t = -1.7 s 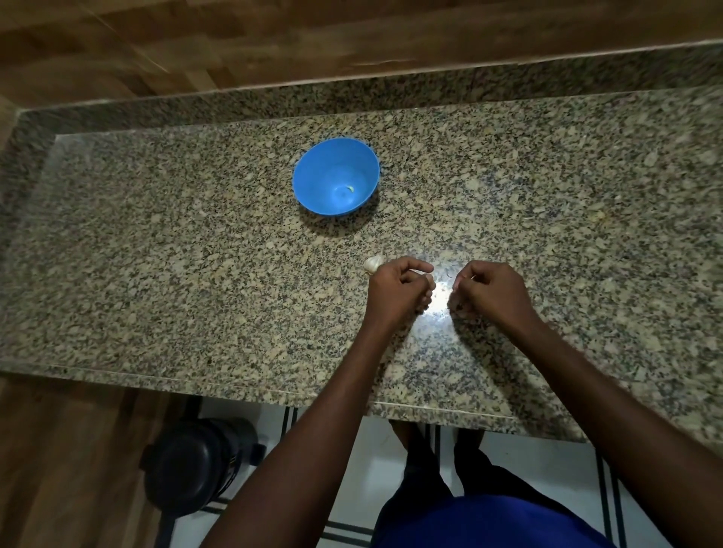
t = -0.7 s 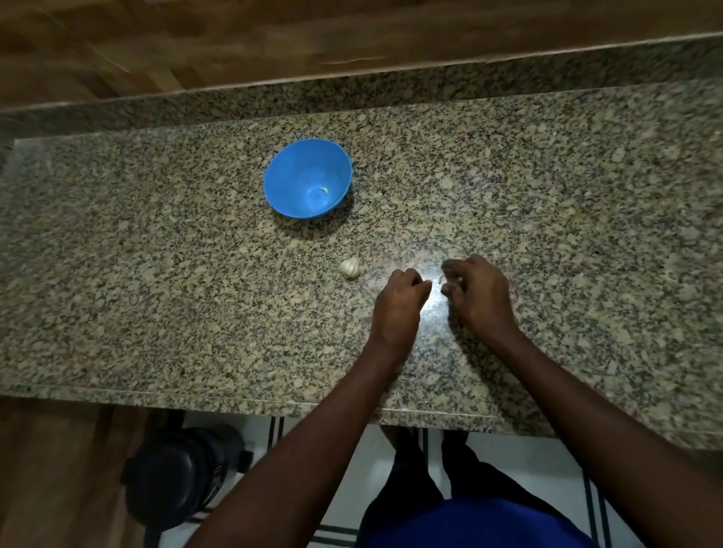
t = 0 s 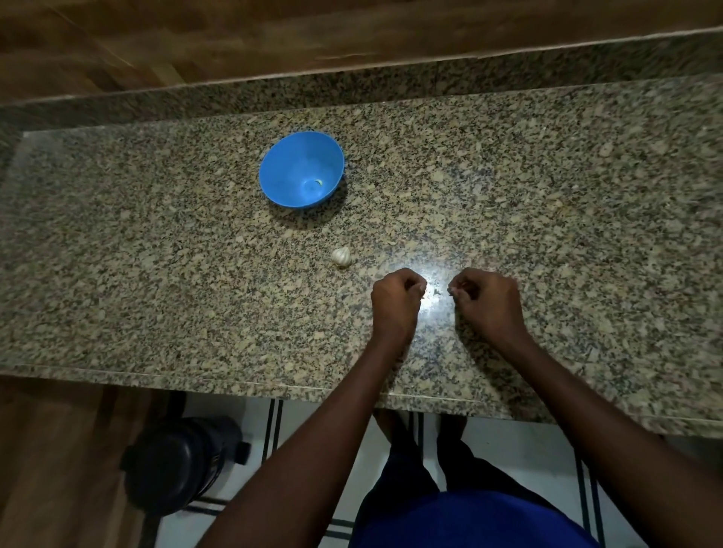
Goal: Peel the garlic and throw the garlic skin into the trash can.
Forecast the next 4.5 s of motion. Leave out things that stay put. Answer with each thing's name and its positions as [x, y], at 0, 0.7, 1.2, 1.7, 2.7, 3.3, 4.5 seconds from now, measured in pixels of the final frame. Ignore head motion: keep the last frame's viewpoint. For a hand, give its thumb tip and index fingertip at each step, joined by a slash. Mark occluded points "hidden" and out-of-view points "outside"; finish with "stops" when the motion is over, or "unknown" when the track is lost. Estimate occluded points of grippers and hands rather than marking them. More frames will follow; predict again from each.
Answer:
papery garlic skin bits: hidden hidden [140, 420] outside [125, 485] hidden hidden
left hand: [419, 288]/[423, 290] [376, 314]/[381, 316] [138, 414]/[131, 411] outside [111, 491]/[126, 484] [106, 488]/[111, 480] [317, 335]/[327, 332]
right hand: [458, 293]/[451, 292] [428, 311]/[424, 316] [190, 402]/[181, 413] [5, 500]/[2, 508] [151, 461]/[155, 461] [115, 456]/[136, 458] [380, 333]/[370, 340]

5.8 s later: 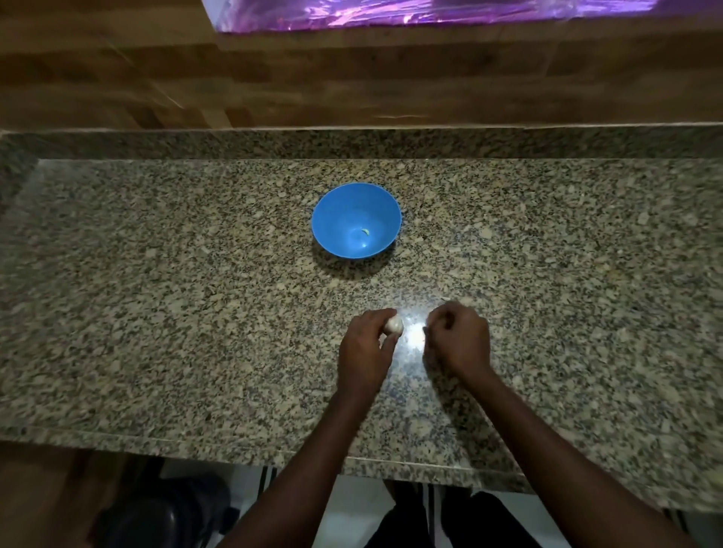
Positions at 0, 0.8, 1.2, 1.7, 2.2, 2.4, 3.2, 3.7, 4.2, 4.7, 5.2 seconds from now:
white garlic bulb: [393, 325] [392, 325] [414, 321] [436, 314] [441, 317] [435, 311] [424, 315] [390, 314] stops
small garlic clove: hidden hidden hidden hidden hidden hidden [439, 328] hidden hidden hidden [472, 347]
left hand: [396, 332]/[393, 312] [398, 328]/[390, 311] [409, 333]/[410, 314] [434, 328]/[437, 307] [440, 329]/[443, 309] [436, 323]/[436, 302] [428, 321]/[419, 307] [435, 350]/[433, 320] [422, 369]/[421, 338] [424, 364]/[423, 346] [469, 352]/[467, 349]
right hand: [435, 322]/[430, 323] [372, 228]/[367, 225] [428, 326]/[427, 331] [448, 322]/[444, 321] [451, 327]/[444, 325] [447, 322]/[445, 321] [441, 334]/[443, 336] [467, 349]/[468, 344] [451, 331]/[458, 331] [466, 342]/[468, 347] [476, 347]/[478, 354]

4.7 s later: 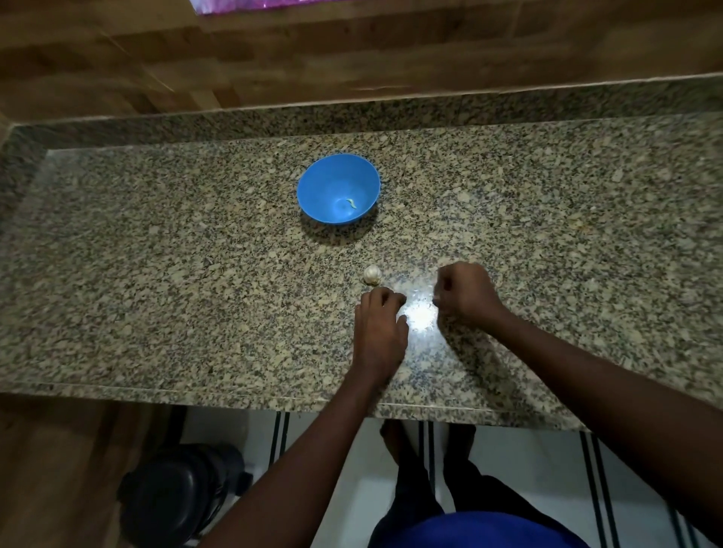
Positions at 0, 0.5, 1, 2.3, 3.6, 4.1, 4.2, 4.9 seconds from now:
left hand: [402, 316]/[402, 301] [442, 302]/[441, 300] [444, 296]/[443, 291] [446, 295]/[448, 291] [447, 296]/[447, 297] [439, 303]/[436, 303] [435, 307]/[434, 304] [443, 300]/[446, 298]
right hand: [441, 296]/[442, 299] [449, 299]/[450, 304] [455, 294]/[464, 297] [454, 288]/[458, 307] [459, 295]/[464, 314] [461, 296]/[458, 311] [462, 298]/[458, 313] [453, 296]/[454, 313]

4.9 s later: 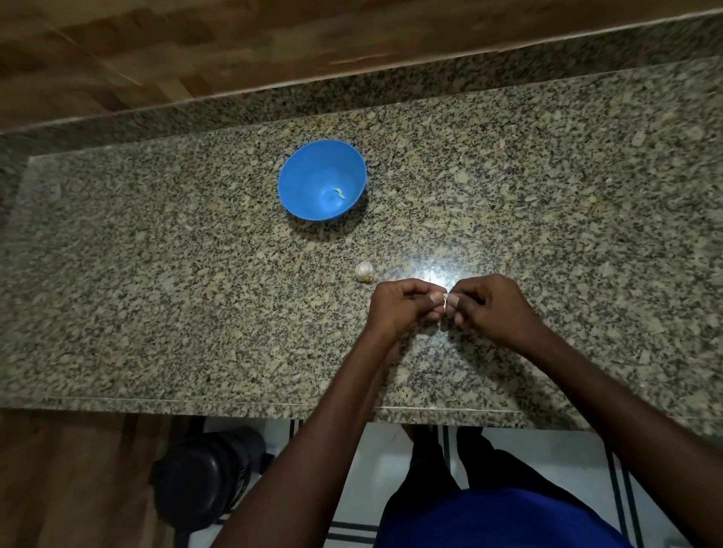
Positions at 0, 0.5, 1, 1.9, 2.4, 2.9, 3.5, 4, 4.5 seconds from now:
papery garlic skin bits: hidden [441, 294] [435, 300] [433, 287] [426, 269] hidden hidden hidden hidden
left hand: [439, 300]/[441, 297] [436, 294]/[442, 285] [433, 301]/[435, 294] [425, 286]/[428, 283] [417, 265]/[421, 268] [439, 301]/[441, 276] [447, 315]/[450, 270] [436, 306]/[441, 277] [420, 321]/[429, 299]
right hand: [449, 295]/[450, 314] [454, 306]/[456, 317] [452, 297]/[449, 299] [449, 296]/[451, 299] [466, 302]/[459, 304] [477, 298]/[469, 293] [492, 288]/[483, 286] [492, 296]/[484, 291] [442, 277]/[431, 259]

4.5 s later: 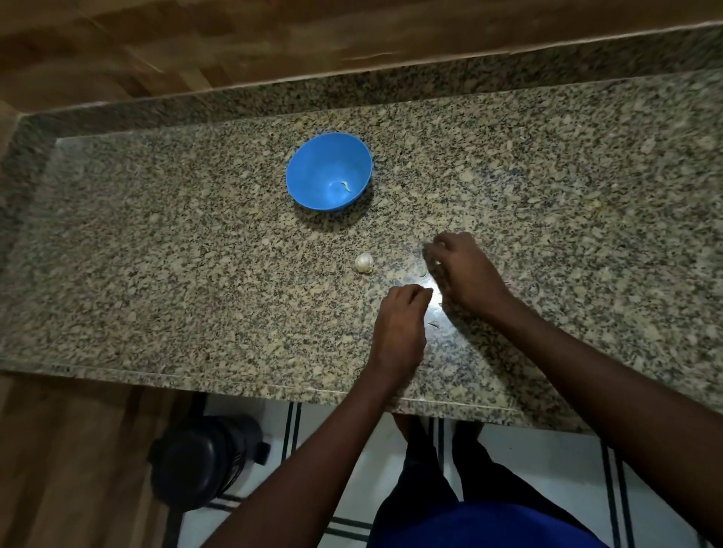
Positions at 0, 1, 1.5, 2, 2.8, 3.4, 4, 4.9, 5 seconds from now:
papery garlic skin bits: hidden hidden [289, 368] [27, 530] [72, 532] [182, 475] hidden hidden hidden
left hand: [415, 314]/[426, 292] [413, 332]/[421, 335] [289, 366]/[289, 358] [31, 530]/[22, 523] [74, 536]/[75, 530] [175, 481]/[182, 474] [68, 497]/[77, 493] [349, 331]/[354, 325] [356, 313]/[355, 299]
right hand: [440, 272]/[430, 253] [492, 327]/[491, 320] [353, 370]/[354, 366] [42, 516]/[34, 515] [116, 494]/[107, 498] [192, 457]/[199, 453] [108, 465]/[110, 475] [394, 322]/[388, 331] [408, 304]/[403, 307]

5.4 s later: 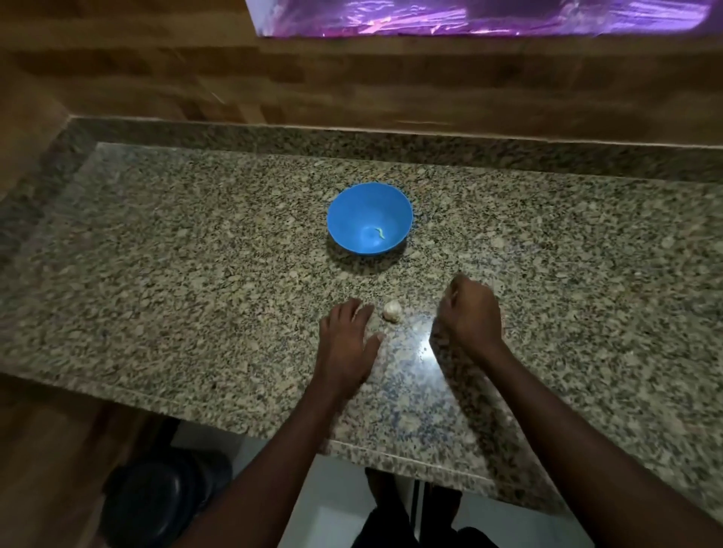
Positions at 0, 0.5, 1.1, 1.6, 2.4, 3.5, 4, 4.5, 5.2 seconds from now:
white garlic bulb: [392, 311] [392, 312] [416, 325] [430, 331] [378, 308] stops
left hand: [379, 334]/[369, 308] [394, 314]/[388, 296] [415, 336]/[414, 315] [424, 342]/[431, 322] [407, 358]/[411, 331] [414, 356]/[420, 339] [412, 360]/[413, 330] [414, 370]/[412, 336] [414, 376]/[412, 336]
right hand: [449, 296]/[452, 300] [375, 217]/[371, 218] [425, 331]/[423, 331] [437, 339]/[433, 338] [446, 356]/[448, 359] [457, 349]/[457, 349] [454, 344]/[451, 342] [446, 361]/[452, 361] [458, 345]/[458, 349]

